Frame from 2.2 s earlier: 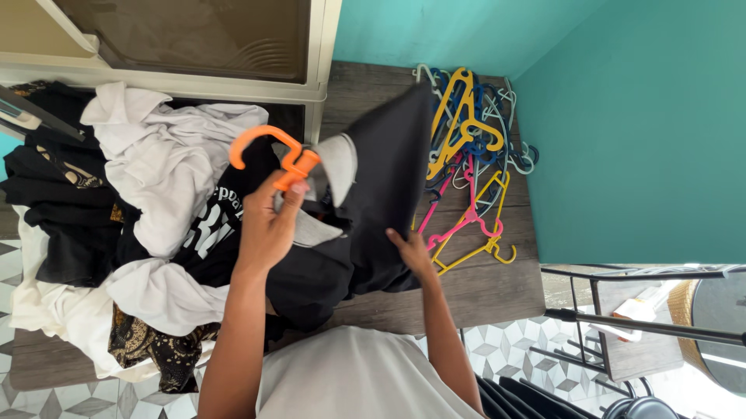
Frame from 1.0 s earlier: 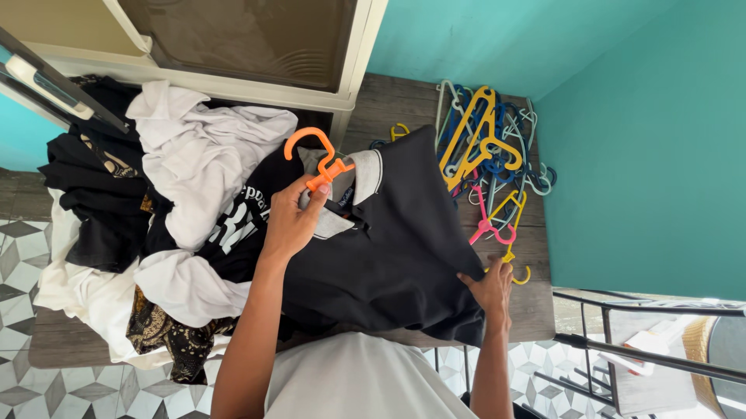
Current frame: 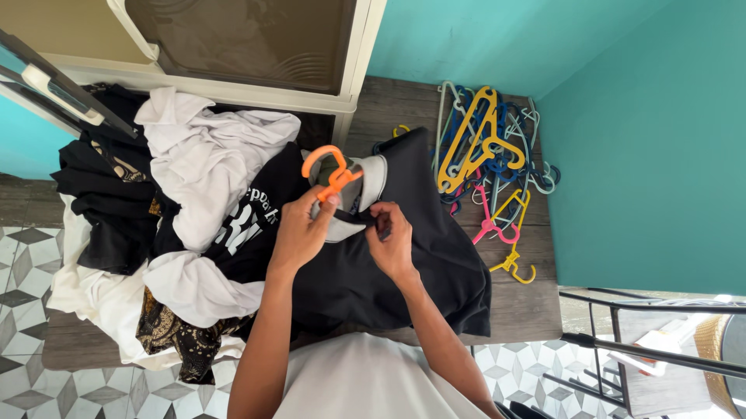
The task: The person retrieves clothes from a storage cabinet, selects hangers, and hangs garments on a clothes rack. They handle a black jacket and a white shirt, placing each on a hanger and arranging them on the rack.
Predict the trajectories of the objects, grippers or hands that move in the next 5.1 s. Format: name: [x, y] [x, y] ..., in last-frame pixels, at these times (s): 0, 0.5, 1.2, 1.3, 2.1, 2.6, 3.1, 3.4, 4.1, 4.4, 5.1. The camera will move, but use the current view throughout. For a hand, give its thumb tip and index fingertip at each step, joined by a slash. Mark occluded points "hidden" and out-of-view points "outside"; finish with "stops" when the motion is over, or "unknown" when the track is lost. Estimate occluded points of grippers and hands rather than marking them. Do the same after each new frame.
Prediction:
orange plastic hanger: [338, 182] [297, 182] [308, 187] stops
left hand: [337, 195]/[336, 197] [297, 195]/[281, 188] [349, 225]/[346, 211] [349, 224]/[345, 214] [353, 224]/[355, 212] [354, 225]/[352, 215] [357, 224]/[350, 205] [357, 225]/[361, 206] [355, 222]/[358, 212] [357, 225]/[356, 220] [357, 228]/[353, 221]
right hand: [370, 225]/[374, 210] [352, 221]/[353, 206] [355, 225]/[359, 213] [355, 224]/[359, 215] [362, 223]/[362, 218] [362, 224]/[364, 219] [361, 227]/[361, 218] [361, 228]/[361, 218] [368, 224]/[365, 219] [366, 226]/[362, 216] [362, 227]/[359, 220]

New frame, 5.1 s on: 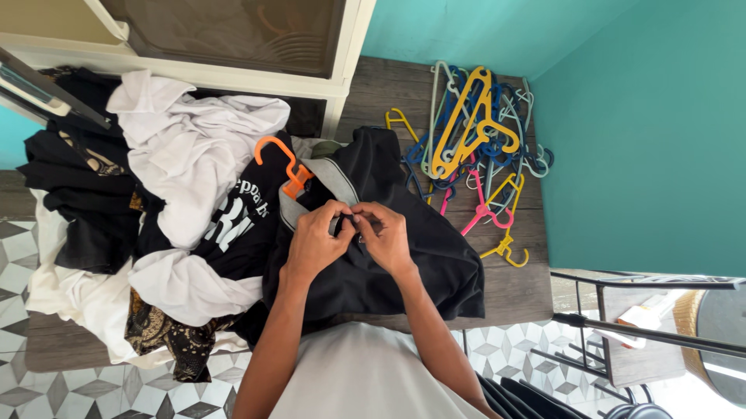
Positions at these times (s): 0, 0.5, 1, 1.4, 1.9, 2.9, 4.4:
black polo shirt with grey collar: [375, 244] [376, 244] [375, 244] [375, 244] [374, 246] [381, 241] [484, 288]
orange plastic hanger: [297, 178] [297, 178] [297, 178] [297, 178] [299, 177] [316, 173] [592, 214]
left hand: [350, 217]/[346, 210] [351, 220]/[345, 215] [349, 212]/[341, 199] [348, 212]/[346, 207] [311, 199]/[298, 193] [307, 199]/[293, 181] [423, 223]/[418, 189]
right hand: [355, 215]/[352, 209] [357, 211]/[356, 212] [352, 217]/[354, 206] [352, 216]/[357, 209] [349, 220]/[356, 207] [335, 228]/[344, 201] [600, 304]/[587, 223]

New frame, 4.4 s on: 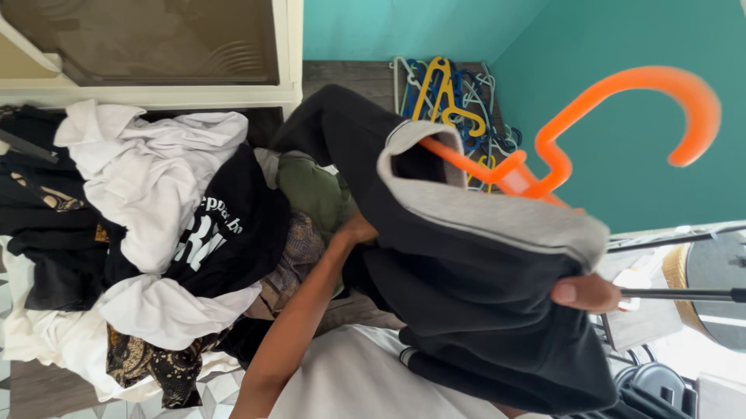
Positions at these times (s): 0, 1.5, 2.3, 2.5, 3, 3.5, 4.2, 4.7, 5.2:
black polo shirt with grey collar: [466, 274] [452, 158] [369, 242] [365, 244] [386, 221] [373, 261] [408, 268] [453, 266] [479, 316]
orange plastic hanger: [519, 177] [709, 62] [414, 167] [415, 177] [453, 134] [483, 204] [472, 174] [546, 266] [589, 354]
left hand: [403, 223]/[393, 192] [227, 227]/[218, 202] [354, 264]/[345, 248] [356, 264]/[343, 249] [356, 265]/[341, 252] [323, 251]/[278, 228] [428, 294]/[422, 266] [469, 341]/[482, 338] [460, 258]/[454, 231]
right hand: [561, 264]/[537, 191] [655, 111]/[660, 88] [441, 184]/[438, 159] [436, 193]/[437, 173] [478, 152]/[504, 131] [492, 209]/[500, 189] [495, 221]/[516, 217] [498, 341]/[509, 323] outside/[568, 413]

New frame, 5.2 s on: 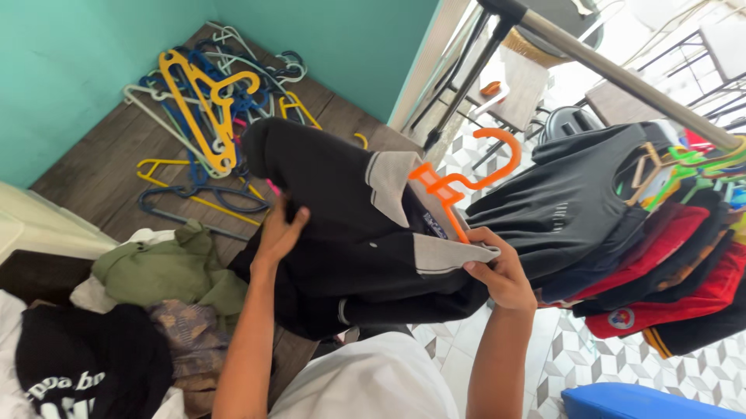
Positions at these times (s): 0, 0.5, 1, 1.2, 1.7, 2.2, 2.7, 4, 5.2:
black polo shirt with grey collar: [356, 239] [439, 209] [520, 189] [551, 185] [608, 163] [700, 134] [710, 138] [698, 142] [697, 144]
orange plastic hanger: [437, 186] [540, 165] [614, 171] [646, 167] [658, 153] [700, 136] [710, 136] [710, 133] outside
left hand: [309, 207]/[289, 188] [380, 258]/[390, 242] [485, 194]/[462, 176] [512, 174]/[479, 160] [560, 130]/[540, 109] [639, 119]/[639, 84] [662, 107]/[680, 88] [676, 103]/[677, 92] [716, 101]/[715, 84]
right hand: [462, 262]/[458, 244] [548, 234]/[546, 224] [623, 233]/[626, 220] [657, 230]/[661, 216] [678, 215]/[683, 201] [708, 198]/[716, 192] [706, 197]/[712, 196] [711, 195]/[744, 195] [720, 197]/[741, 196]

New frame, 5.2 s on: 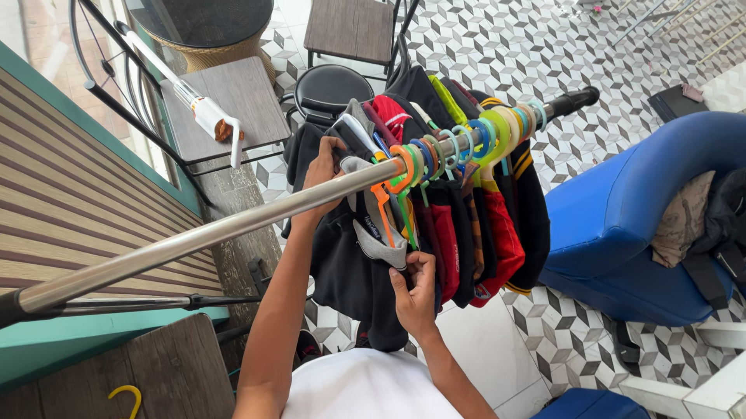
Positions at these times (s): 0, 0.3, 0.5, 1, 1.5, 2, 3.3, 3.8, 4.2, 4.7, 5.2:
black polo shirt with grey collar: [350, 256] [348, 255] [345, 253] [355, 258] [349, 252] [339, 261] [305, 285] hidden hidden hidden hidden
left hand: [348, 168]/[339, 148] [354, 165]/[339, 147] [349, 166]/[342, 144] [375, 186]/[370, 159] [372, 186]/[363, 159] [366, 193]/[354, 166] outside outside outside outside outside
right hand: [393, 270]/[405, 259] [382, 271]/[396, 260] [382, 271]/[395, 260] [397, 267]/[408, 261] [378, 267]/[394, 253] [379, 269]/[391, 251] outside outside outside outside outside

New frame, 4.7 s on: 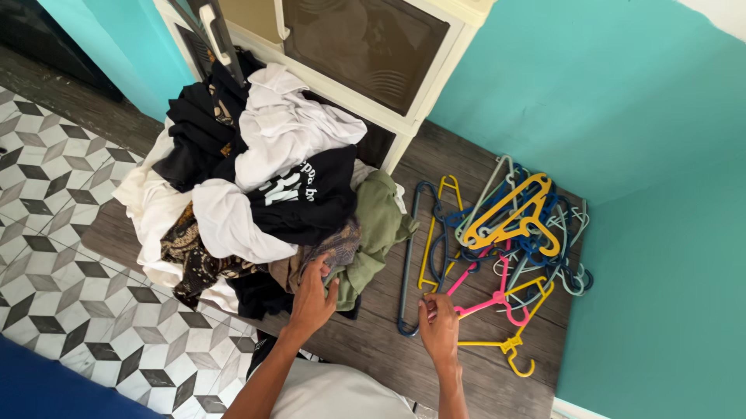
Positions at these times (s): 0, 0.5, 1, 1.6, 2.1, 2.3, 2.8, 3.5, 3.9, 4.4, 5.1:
white shirt: [286, 128] [286, 128] [286, 128] [286, 128] [312, 145] [307, 150] [298, 155] [260, 130] [297, 166] [374, 198] [491, 154]
black T-shirt with white lettering: [305, 194] [305, 194] [305, 194] [305, 194] [305, 194] [305, 194] [318, 214] [328, 221] [334, 219] [297, 228] [300, 235]
brown patterned garment: [321, 256] [321, 256] [345, 250] [318, 266] [305, 261] [303, 256] [273, 239] [187, 192] stops
left hand: [336, 279]/[326, 253] [323, 263]/[320, 236] [313, 269]/[313, 252] [252, 184]/[236, 162] [239, 165]/[226, 150] [232, 171]/[222, 157] [225, 161]/[216, 137] [180, 109]/[137, 70] [253, 147]/[256, 120] [269, 225]/[269, 189] [226, 224]/[237, 186]
right hand: [421, 302]/[426, 298] [371, 277]/[377, 273] [325, 250]/[350, 235] [331, 249]/[346, 237] [327, 248]/[341, 238] [323, 248]/[341, 238] [253, 234]/[288, 202] [286, 231]/[312, 206] [282, 224]/[307, 188] [338, 175]/[361, 154] [395, 85]/[433, 63]

